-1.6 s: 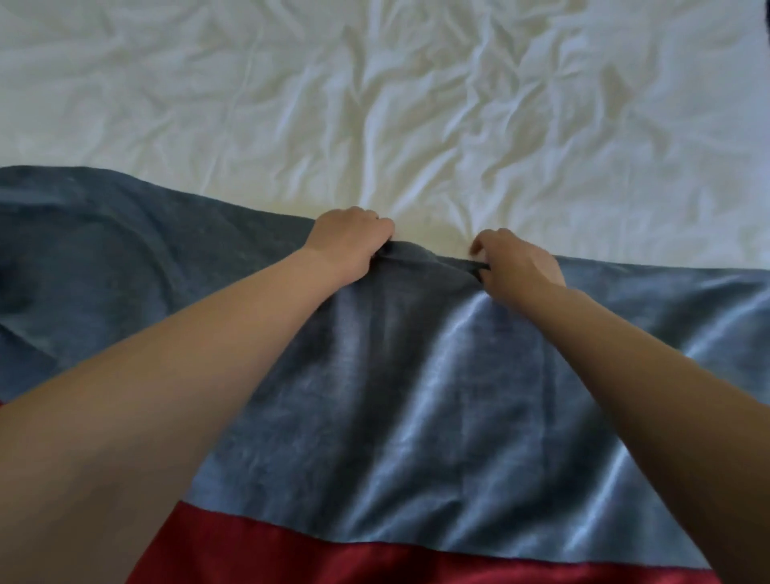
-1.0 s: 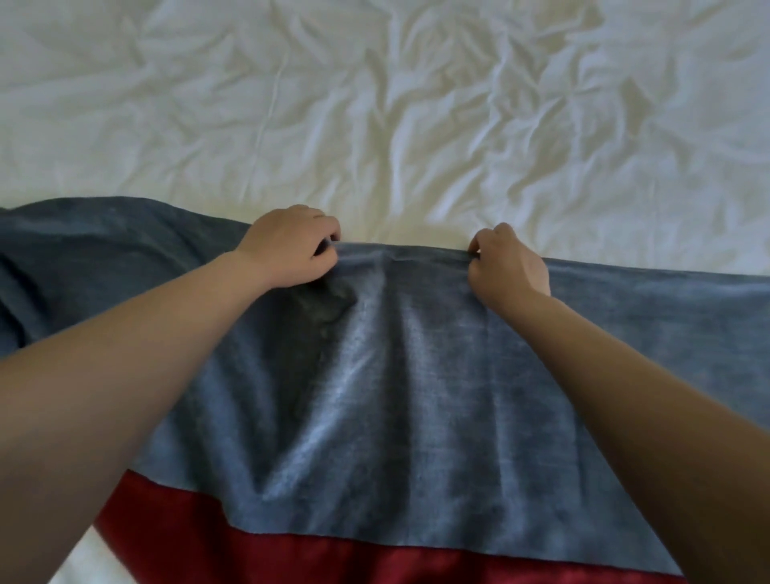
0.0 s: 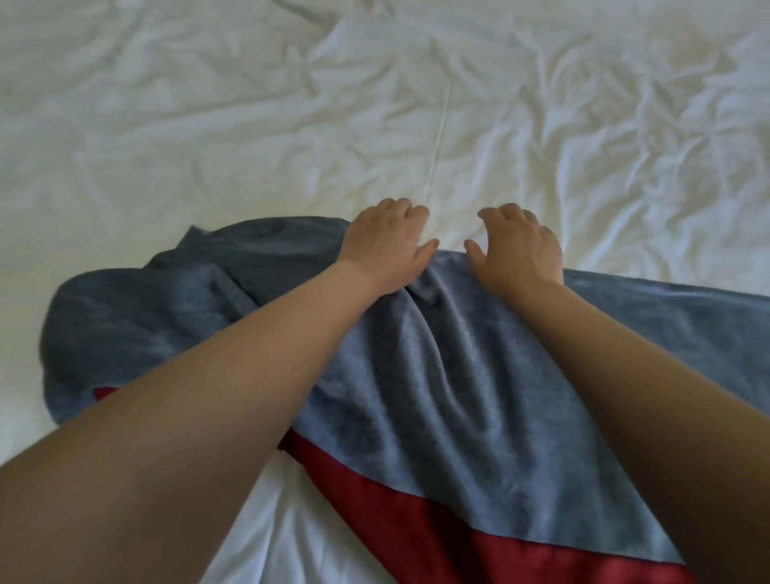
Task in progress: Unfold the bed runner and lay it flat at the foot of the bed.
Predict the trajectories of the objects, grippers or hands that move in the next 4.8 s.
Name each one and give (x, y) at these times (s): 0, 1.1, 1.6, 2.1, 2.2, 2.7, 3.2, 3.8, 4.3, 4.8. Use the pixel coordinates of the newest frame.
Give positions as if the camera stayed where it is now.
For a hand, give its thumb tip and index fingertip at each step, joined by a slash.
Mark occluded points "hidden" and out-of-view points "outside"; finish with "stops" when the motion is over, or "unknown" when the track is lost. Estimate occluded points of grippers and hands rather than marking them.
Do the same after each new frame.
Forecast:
grey-blue bed runner with red stripe: (451, 397) (459, 456) (411, 427) (383, 450) (371, 458) (241, 499) (270, 353) (425, 456) (428, 455) (354, 424)
left hand: (434, 235)/(419, 214) (304, 513)/(309, 508) (306, 474)/(308, 479) (219, 561)/(221, 576) (221, 561)/(222, 576) (46, 472)/(27, 431) (79, 397)/(89, 358) (350, 297)/(357, 287) (345, 360)/(369, 329) (227, 346)/(216, 327)
right hand: (471, 236)/(485, 211) (363, 546)/(373, 537) (372, 510)/(390, 503) outside outside (43, 458)/outside (161, 357)/(154, 350) (395, 344)/(387, 348) (227, 223)/(250, 207) (261, 271)/(274, 257)

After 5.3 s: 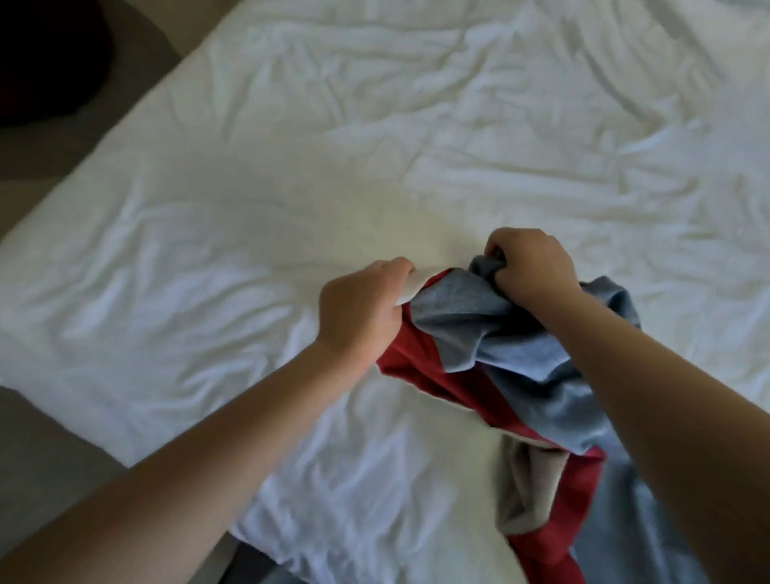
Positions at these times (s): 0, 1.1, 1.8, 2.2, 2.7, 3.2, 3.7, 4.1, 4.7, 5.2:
grey-blue bed runner with red stripe: (559, 403) (380, 308) (291, 271) (334, 301) (429, 344) (486, 342) (443, 318) (365, 288) (312, 265) (407, 317)
left hand: (391, 287)/(405, 273) (292, 200)/(301, 164) (121, 190)/(134, 160) (308, 212)/(327, 186) (443, 254)/(443, 258) (468, 219)/(473, 220) (435, 197)/(428, 180) (303, 168)/(291, 154) (251, 102)/(259, 116) (385, 177)/(391, 182)
right hand: (505, 263)/(492, 261) (347, 180)/(325, 163) (263, 159)/(254, 148) (352, 224)/(335, 200) (539, 308)/(543, 311) (568, 275)/(564, 272) (514, 234)/(521, 213) (354, 184)/(364, 171) (317, 140)/(331, 150) (459, 223)/(457, 227)

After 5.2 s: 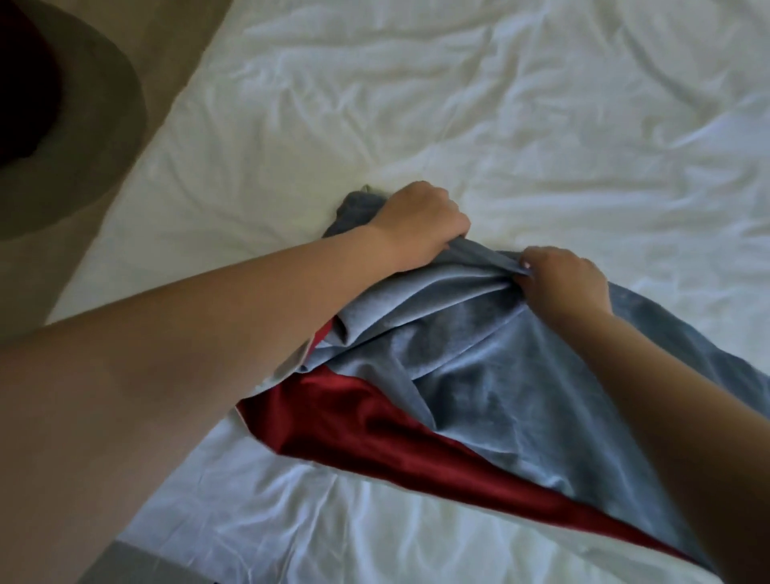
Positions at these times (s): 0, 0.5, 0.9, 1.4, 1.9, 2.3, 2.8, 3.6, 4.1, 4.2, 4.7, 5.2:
grey-blue bed runner with red stripe: (493, 385) (462, 375) (456, 386) (555, 410) (586, 422) (532, 405) (508, 398) (361, 335) (374, 335) (371, 332) (298, 321) (269, 315)
left hand: (448, 235)/(452, 236) (343, 253)/(307, 252) (344, 266)/(331, 271) (508, 319)/(492, 325) (508, 307)/(483, 303) (452, 325)/(434, 304) (416, 343)/(400, 354) (161, 275)/(174, 271) (272, 281)/(264, 271) (243, 267)/(245, 274) (95, 258)/(102, 245) outside/(11, 283)
right hand: (530, 270)/(525, 272) (377, 241)/(343, 206) (393, 245)/(382, 246) (530, 313)/(522, 308) (561, 286)/(541, 273) (471, 286)/(442, 268) (467, 252)/(444, 250) (321, 152)/(306, 141) (331, 181)/(351, 156) (328, 206)/(356, 186) (205, 179)/(224, 185) (191, 157)/(192, 152)

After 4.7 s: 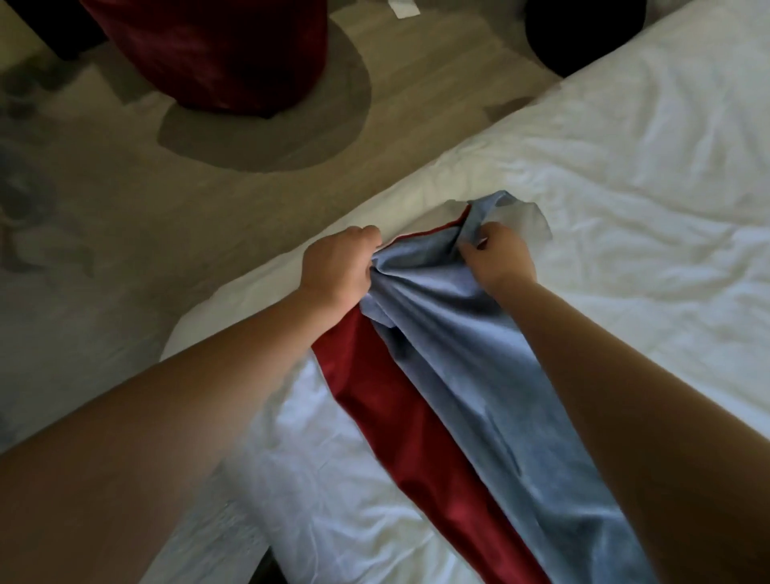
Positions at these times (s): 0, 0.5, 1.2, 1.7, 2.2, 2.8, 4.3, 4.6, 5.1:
grey-blue bed runner with red stripe: (475, 385) (452, 366) (476, 365) (432, 344) (397, 343) (416, 348) (419, 331) (419, 327) (431, 328)
left hand: (361, 253)/(368, 247) (280, 238)/(291, 237) (375, 244)/(368, 241) (350, 238)/(342, 251) (220, 262)/(227, 261) (321, 255)/(323, 248) (336, 236)/(339, 238) (332, 208)/(343, 212) (368, 200)/(372, 200)
right hand: (465, 238)/(471, 248) (465, 218)/(461, 213) (473, 202)/(462, 174) (364, 227)/(368, 227) (332, 238)/(328, 232) (370, 221)/(366, 215) (395, 217)/(387, 207) (397, 178)/(391, 173) (427, 195)/(429, 179)

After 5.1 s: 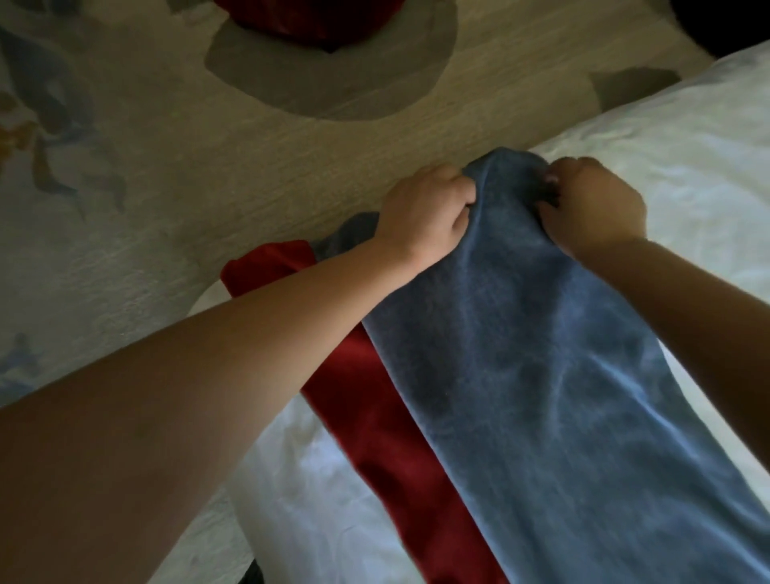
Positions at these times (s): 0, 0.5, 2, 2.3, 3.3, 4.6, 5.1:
grey-blue bed runner with red stripe: (511, 379) (536, 395) (661, 558) (647, 571) outside outside outside
left hand: (463, 195)/(467, 194) (530, 215)/(532, 205) (753, 432)/(739, 422) (762, 429)/(754, 427) outside outside outside
right hand: (542, 197)/(547, 174) (608, 192)/(608, 186) outside outside outside outside outside

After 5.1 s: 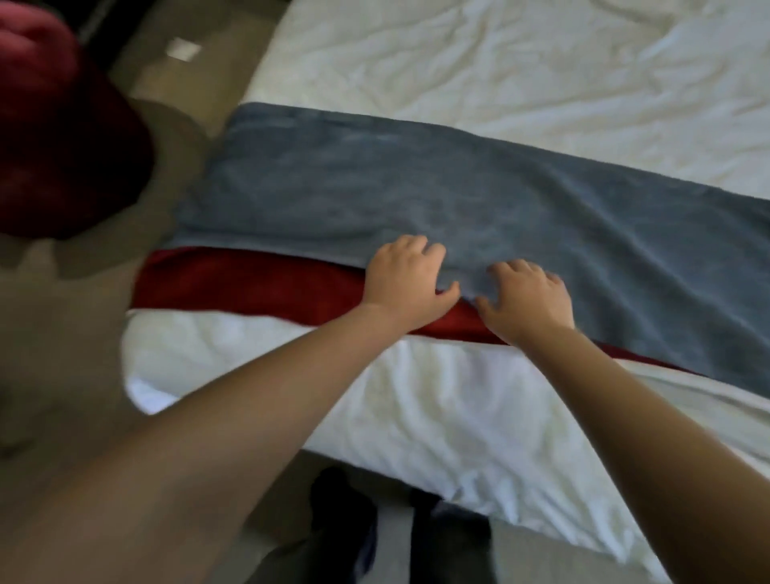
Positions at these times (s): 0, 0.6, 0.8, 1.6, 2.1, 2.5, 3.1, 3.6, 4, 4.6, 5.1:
grey-blue bed runner with red stripe: (463, 235) (391, 242) (368, 242) (296, 278) (277, 282) (303, 286) (409, 307) (497, 327) (577, 348) (651, 368) (733, 386)
left hand: (455, 283)/(434, 262) (278, 329)/(288, 318) (251, 322)/(264, 320) (159, 346)/(166, 351) (119, 384)/(125, 379) (242, 390)/(236, 371) (314, 444)/(328, 441) (444, 480)/(454, 440) (510, 470)/(522, 459) (613, 506)/(612, 492) (680, 520)/(676, 524)
right hand: (477, 296)/(492, 276) (353, 333)/(341, 319) (358, 334)/(346, 325) (240, 373)/(243, 361) (223, 376)/(221, 372) (265, 401)/(267, 385) (440, 437)/(431, 427) (518, 479)/(515, 437) (643, 507)/(624, 490) (722, 535)/(706, 515) outside

